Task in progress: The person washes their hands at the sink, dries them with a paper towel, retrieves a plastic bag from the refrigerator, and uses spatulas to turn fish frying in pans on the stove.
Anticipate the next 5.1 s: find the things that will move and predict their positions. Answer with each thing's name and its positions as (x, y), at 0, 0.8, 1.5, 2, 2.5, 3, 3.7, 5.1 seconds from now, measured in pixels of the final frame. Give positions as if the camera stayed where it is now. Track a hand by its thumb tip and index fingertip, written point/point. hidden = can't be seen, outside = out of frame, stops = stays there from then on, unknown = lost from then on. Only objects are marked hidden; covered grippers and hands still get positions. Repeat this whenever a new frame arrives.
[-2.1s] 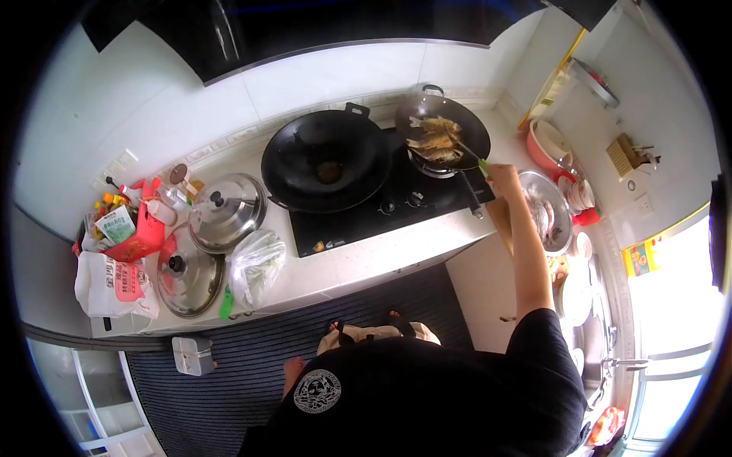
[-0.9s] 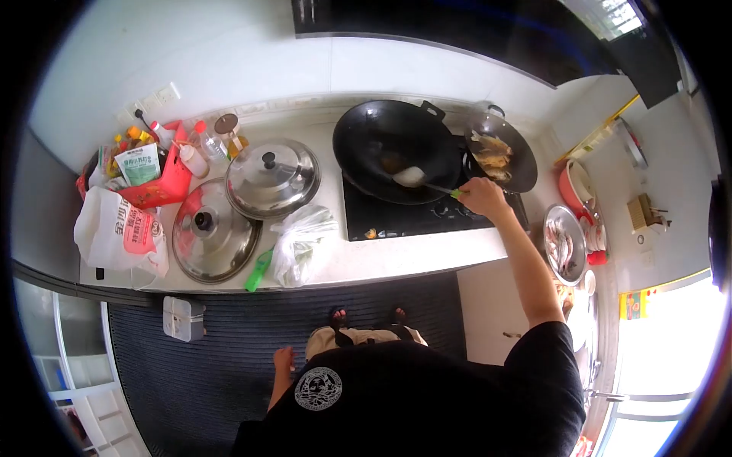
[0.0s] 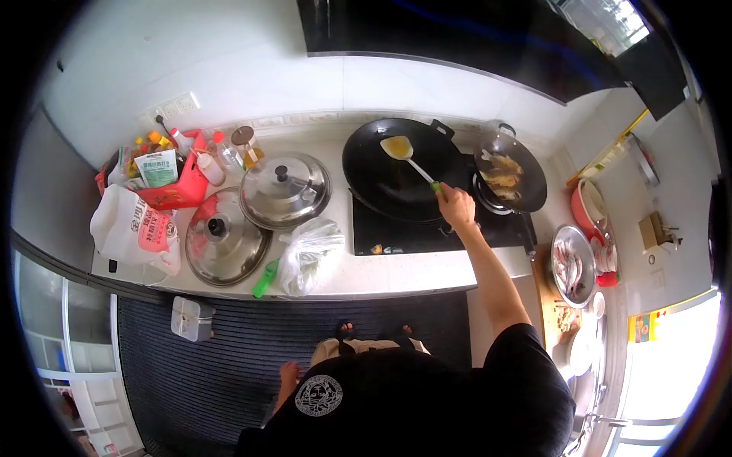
metal spatula with green handle: (416, 167) (452, 182) (539, 205) (557, 199) (523, 189) (434, 202) (401, 159) (537, 200)
left hand: (296, 360)/(298, 361) (314, 348)/(313, 350) (329, 352)/(327, 356) (319, 360)/(316, 360) (302, 357)/(302, 359) (290, 360)/(291, 362) (284, 367)/(284, 368) (307, 353)/(305, 354)
right hand: (440, 194)/(442, 185) (480, 217)/(482, 205) (554, 227)/(556, 222) (566, 218)/(566, 215) (549, 215)/(549, 213) (459, 207)/(462, 202) (420, 186)/(424, 178) (551, 222)/(545, 229)

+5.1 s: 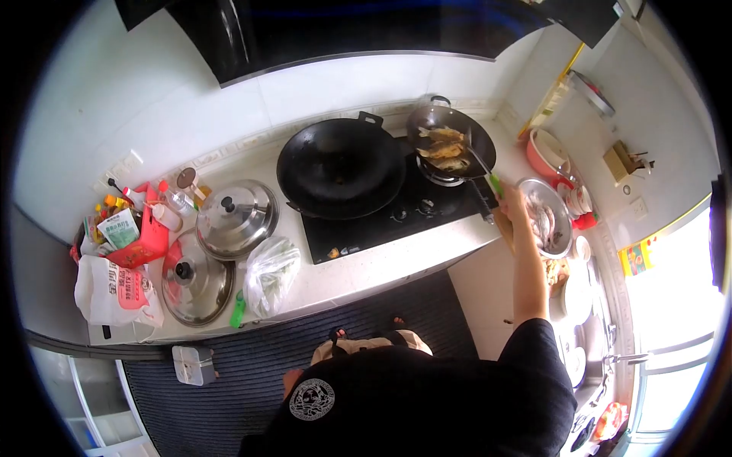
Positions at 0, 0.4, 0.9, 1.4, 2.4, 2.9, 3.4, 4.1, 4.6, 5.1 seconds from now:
metal spatula with green handle: (480, 162) (436, 158) (352, 181) (327, 157) (485, 156) (488, 159) (489, 166) (473, 168) (468, 169) (458, 169)
left hand: (301, 369)/(301, 370) (293, 368)/(293, 369) (286, 382)/(289, 386) (285, 389)/(290, 391) (326, 369)/(327, 372) (353, 379)/(349, 380) (353, 381)/(354, 382) (215, 306)/(214, 306) (186, 271)/(178, 266) (186, 271)/(174, 264)
right hand: (502, 180)/(497, 189) (470, 180)/(471, 177) (377, 188)/(382, 184) (352, 178)/(354, 169) (508, 179)/(503, 184) (514, 182)/(508, 187) (508, 187)/(503, 189) (484, 201)/(483, 206) (483, 212)/(481, 216) (468, 204)/(469, 204)

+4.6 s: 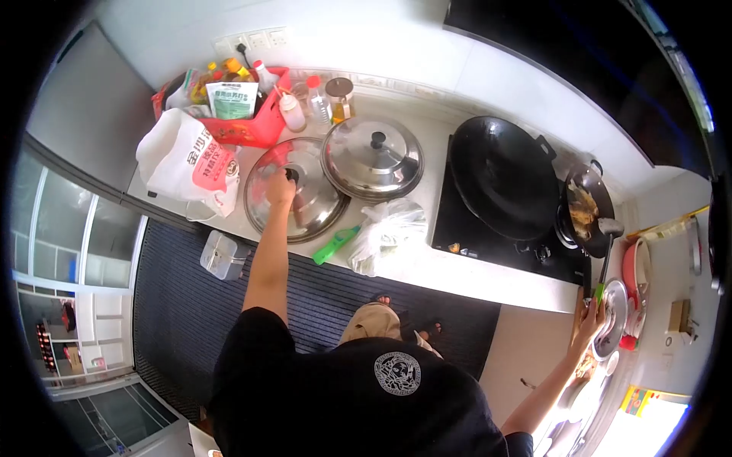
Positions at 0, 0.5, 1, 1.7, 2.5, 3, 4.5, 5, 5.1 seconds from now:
metal spatula with green handle: (606, 258) (598, 250) (604, 253) (588, 237) (544, 227) (614, 267) (610, 269) (612, 257) (612, 257)
left hand: (292, 181)/(284, 170) (293, 181)/(283, 167) (291, 180)/(283, 166) (274, 235)/(265, 224) (321, 321)/(317, 320) (405, 354)/(401, 354) (389, 375)/(386, 376) (398, 379)/(396, 381) (397, 383)/(395, 384)
right hand: (595, 299)/(591, 300) (588, 285)/(587, 284) (591, 282)/(592, 283) (577, 277)/(576, 273) (544, 267)/(549, 251) (612, 297)/(616, 290) (610, 288)/(610, 282) (611, 273)/(611, 268) (612, 275)/(611, 270)

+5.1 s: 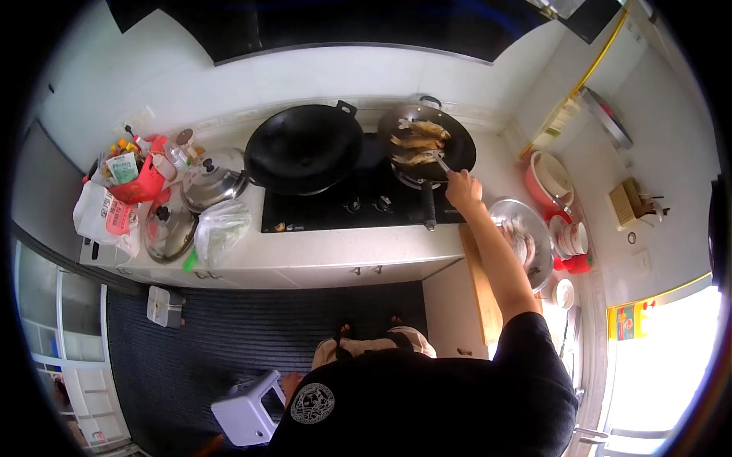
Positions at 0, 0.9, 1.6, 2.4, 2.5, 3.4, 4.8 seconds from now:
metal spatula with green handle: (443, 165) (443, 159) (441, 152) (448, 160) (448, 159) (465, 171) (439, 179)
golden fried fish: (427, 128) (427, 128) (422, 141) (419, 143) (420, 140) stops
golden fried fish: (417, 143) (416, 157) (417, 158) (413, 158) (416, 157) stops
pale fried fish: (416, 158) (424, 170) stops
left hand: (291, 373)/(290, 376) (294, 378)/(294, 380) (291, 375)/(291, 378) (287, 370)/(286, 374) (287, 371)/(286, 375) (435, 225)/(434, 228) (301, 372)/(296, 370)
right hand: (454, 184)/(453, 180) (455, 168)/(453, 168) (447, 161)/(445, 158) (458, 173)/(458, 169) (457, 171)/(457, 168) (480, 192)/(479, 185) (450, 196)/(449, 192)

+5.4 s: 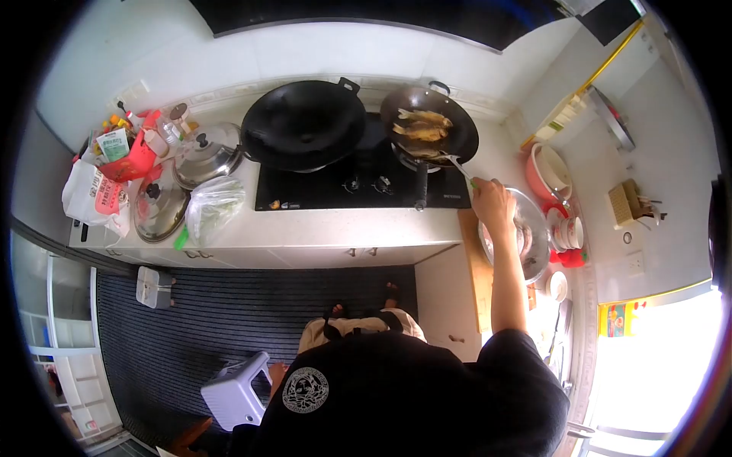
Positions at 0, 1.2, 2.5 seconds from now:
left hand: (285, 361)/(285, 363) (282, 340)/(284, 341) (291, 333)/(290, 337)
right hand: (478, 189)/(476, 183) (468, 190)/(467, 186) (467, 209)/(471, 196)

